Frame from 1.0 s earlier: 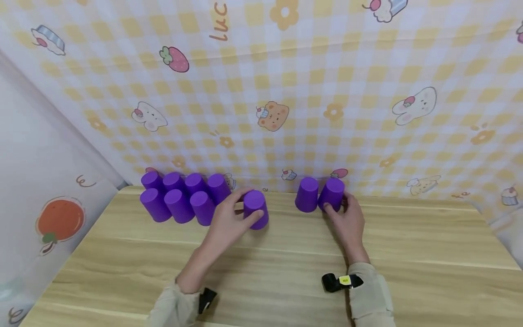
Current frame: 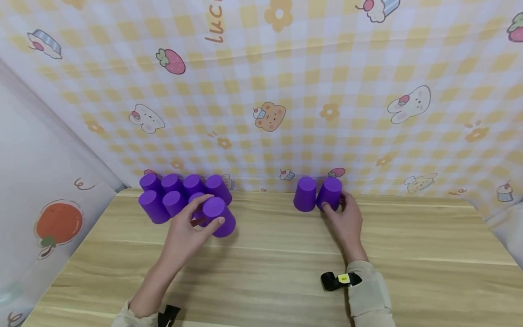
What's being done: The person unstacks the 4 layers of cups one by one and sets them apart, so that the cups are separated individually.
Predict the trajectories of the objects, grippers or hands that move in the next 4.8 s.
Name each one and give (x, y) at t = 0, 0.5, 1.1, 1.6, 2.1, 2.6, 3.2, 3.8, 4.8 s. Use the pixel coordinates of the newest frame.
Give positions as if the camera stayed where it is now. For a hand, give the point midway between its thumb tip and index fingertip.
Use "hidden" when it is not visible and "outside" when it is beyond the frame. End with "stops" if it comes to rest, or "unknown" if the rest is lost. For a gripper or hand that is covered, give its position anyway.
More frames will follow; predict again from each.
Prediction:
purple plastic cup: (219, 217) (205, 222) (179, 231) (163, 237) (156, 239) (152, 232) (158, 225) stops
left hand: (215, 209) (199, 214) (171, 224) (155, 229) (146, 229) (141, 223) (148, 218) (143, 221) (241, 185)

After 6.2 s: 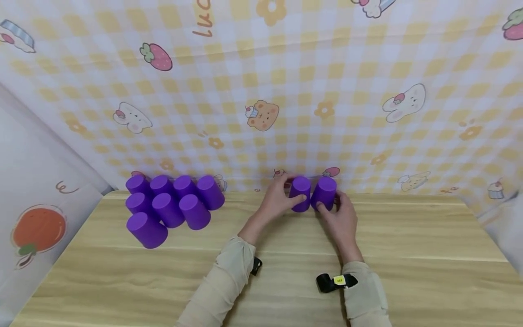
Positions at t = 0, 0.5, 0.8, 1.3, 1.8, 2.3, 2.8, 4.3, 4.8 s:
purple plastic cup: (300, 194) (300, 196) (295, 195) (287, 196) (276, 199) (262, 205) (244, 215) (180, 234) (172, 230)
left hand: (300, 187) (300, 188) (296, 188) (284, 189) (274, 192) (260, 199) (240, 210) (172, 230) (161, 227)

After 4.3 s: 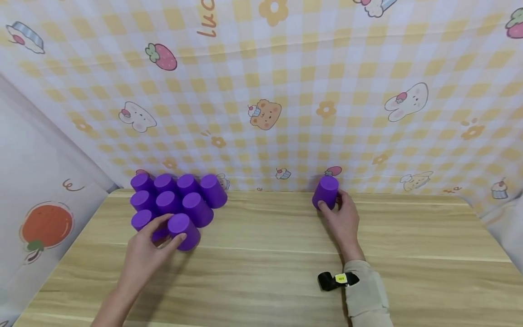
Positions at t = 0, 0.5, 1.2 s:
left hand: (175, 228) (164, 224) (159, 226)

